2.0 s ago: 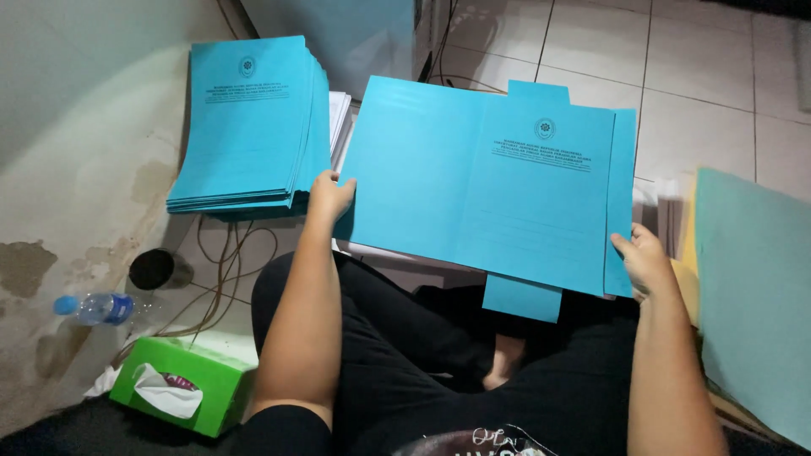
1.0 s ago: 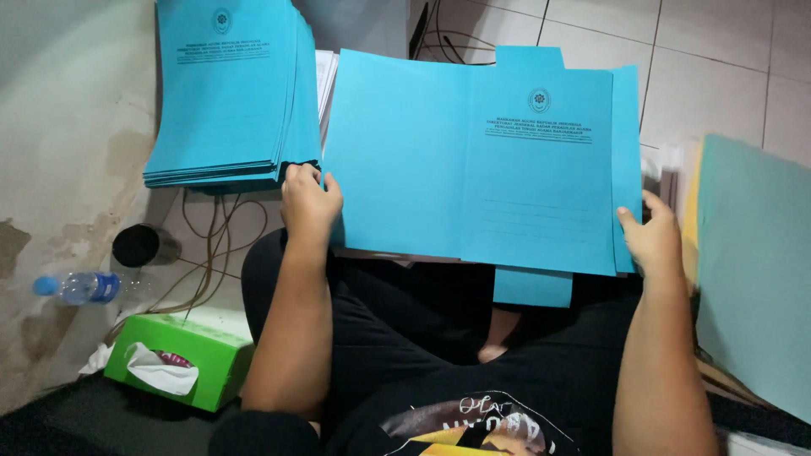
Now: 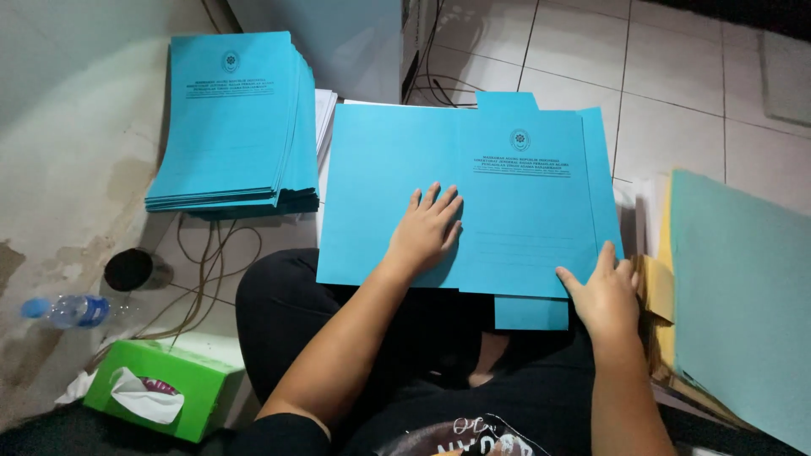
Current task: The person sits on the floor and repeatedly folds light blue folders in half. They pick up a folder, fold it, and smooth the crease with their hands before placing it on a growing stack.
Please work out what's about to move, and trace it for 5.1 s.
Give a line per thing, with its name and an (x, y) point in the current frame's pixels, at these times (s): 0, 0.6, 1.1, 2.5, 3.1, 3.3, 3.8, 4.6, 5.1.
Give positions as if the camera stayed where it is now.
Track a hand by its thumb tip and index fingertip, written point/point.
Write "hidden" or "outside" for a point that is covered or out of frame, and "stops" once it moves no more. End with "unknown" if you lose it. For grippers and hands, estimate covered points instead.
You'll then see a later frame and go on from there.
light blue folder: (528, 205) (534, 202) (530, 201) (526, 177) (462, 201) (469, 201) stops
left hand: (459, 224)/(461, 200) (468, 233)/(464, 200) (468, 238)/(465, 199) (473, 223)/(462, 201) (262, 167)/(291, 139) (430, 201)/(428, 173) (448, 204)/(451, 178) stops
right hand: (558, 269)/(612, 245) (602, 256)/(610, 239) (595, 255)/(605, 237) (511, 215)/(503, 197) (461, 244)/(457, 209) (463, 245)/(457, 209) (464, 247)/(456, 209) (456, 188)/(453, 158) (457, 182)/(474, 154)

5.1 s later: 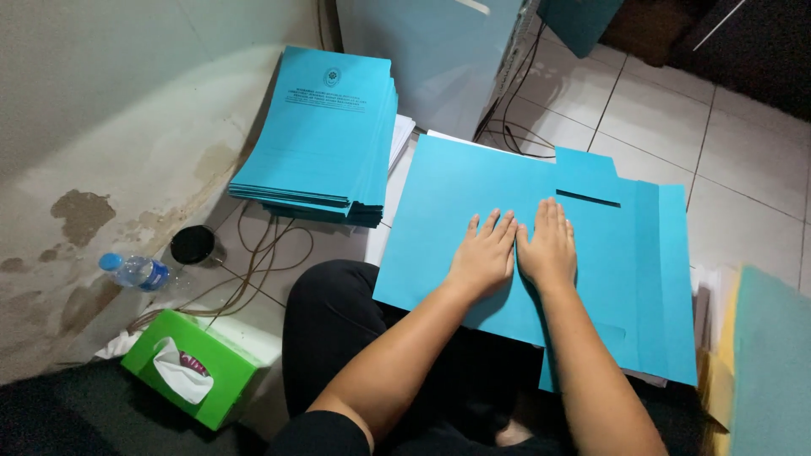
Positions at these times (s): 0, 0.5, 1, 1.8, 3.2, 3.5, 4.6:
right hand: (522, 229)/(543, 205) (545, 208)/(574, 196) (556, 190)/(577, 171) (530, 172)/(551, 169) (581, 326)/(578, 321) (570, 323)/(573, 329) (534, 299)/(557, 271)

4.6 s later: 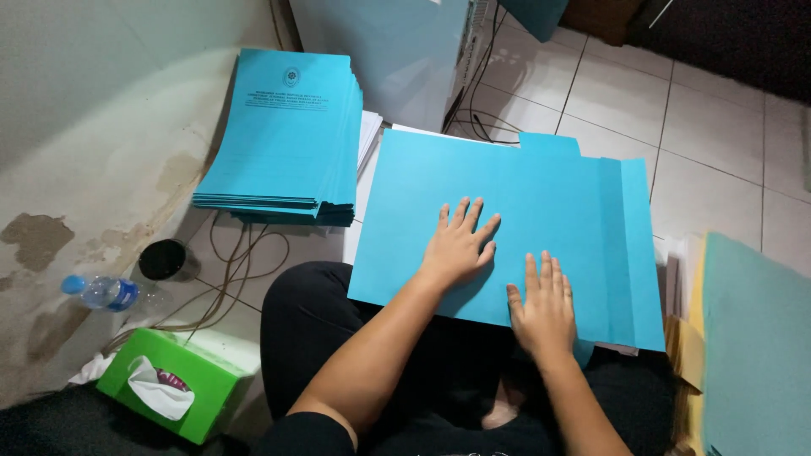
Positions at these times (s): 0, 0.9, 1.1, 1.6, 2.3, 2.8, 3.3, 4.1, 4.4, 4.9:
right hand: (508, 287)/(529, 258) (573, 262)/(602, 243) (581, 249)/(608, 229) (592, 259)/(626, 240) (591, 269)/(620, 248) (587, 193)/(609, 175) (589, 226)/(614, 209) (527, 175)/(541, 154) (596, 213)/(626, 193) (583, 264)/(612, 238)

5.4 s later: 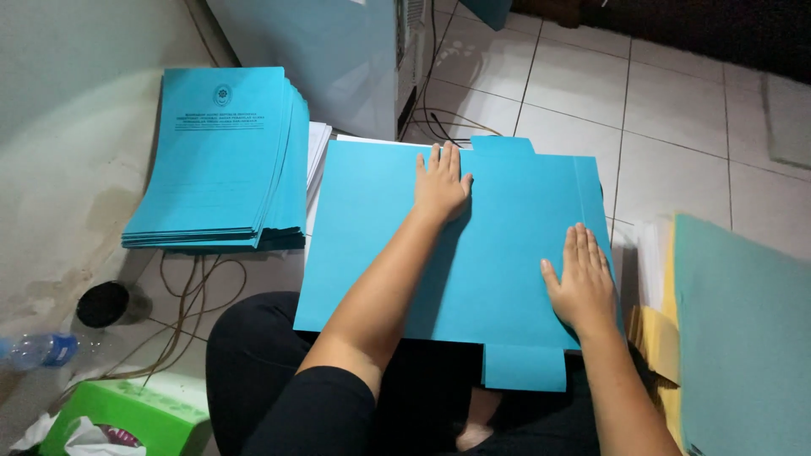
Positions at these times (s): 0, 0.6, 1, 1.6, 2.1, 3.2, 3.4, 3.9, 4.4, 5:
left hand: (471, 174)/(455, 150) (463, 286)/(448, 241) (458, 297)/(438, 245) (343, 238)/(321, 211) (321, 235)/(305, 227) (452, 270)/(453, 233) (453, 270)/(449, 231) (450, 265)/(447, 228) stops
right hand: (542, 264)/(571, 232) (544, 257)/(572, 228) (450, 254)/(456, 219) (513, 226)/(526, 202) (596, 261)/(597, 265) (558, 266)/(583, 237) (462, 255)/(465, 223) (469, 192)/(491, 164) (551, 215)/(588, 197) (458, 230)/(471, 197)

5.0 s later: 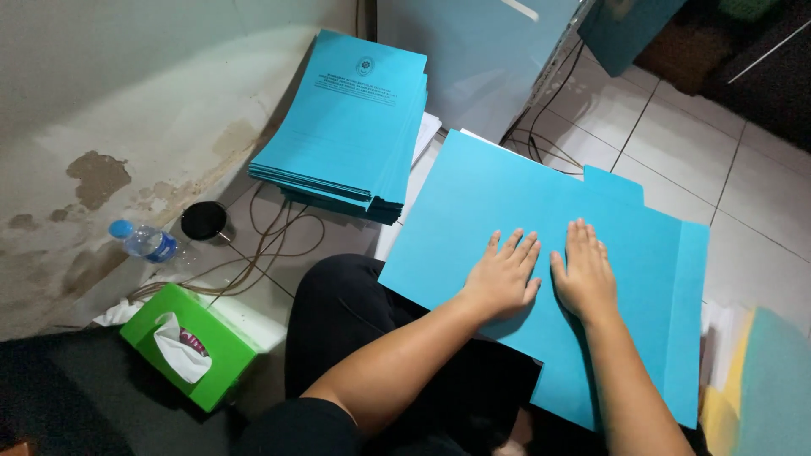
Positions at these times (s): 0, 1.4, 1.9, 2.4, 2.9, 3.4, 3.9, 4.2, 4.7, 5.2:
light blue folder: (342, 111) (342, 111) (342, 111) (342, 111) (342, 111) (342, 111) (343, 111) (340, 109) (352, 107) (490, 225)
left hand: (538, 281)/(540, 246) (548, 269)/(541, 232) (575, 224)/(566, 191) (541, 304)/(542, 268) (416, 168)/(425, 155) (384, 173)/(355, 165) (373, 184)/(363, 180) (360, 183)/(356, 192) (370, 137)/(369, 146) (574, 317)/(589, 311)
right hand: (553, 254)/(572, 228) (626, 254)/(674, 247) (628, 255)/(671, 253) (595, 250)/(635, 239) (537, 239)/(560, 219) (536, 239)/(560, 219) (535, 238)/(559, 218) (535, 237)/(558, 217) (537, 237)/(559, 218) (570, 253)/(564, 248)

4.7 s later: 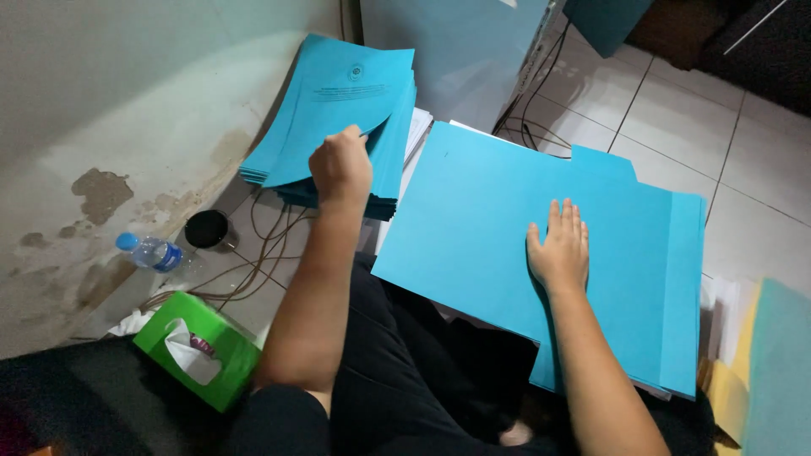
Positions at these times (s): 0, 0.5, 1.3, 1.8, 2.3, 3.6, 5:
light blue folder: (340, 111) (484, 217) (593, 268) (599, 262) (603, 263) (580, 247) (540, 251)
left hand: (359, 140)/(358, 148) (570, 302)/(584, 296) (517, 270)/(534, 250) (519, 268)/(532, 242) (522, 290)/(532, 242) (523, 269)/(530, 246) (502, 271)/(520, 248)
right hand: (532, 226)/(553, 206) (568, 239)/(561, 235) (659, 304)/(671, 284) (661, 293)/(675, 274) (664, 305)/(679, 275) (527, 279)/(531, 259) (516, 288)/(529, 258)

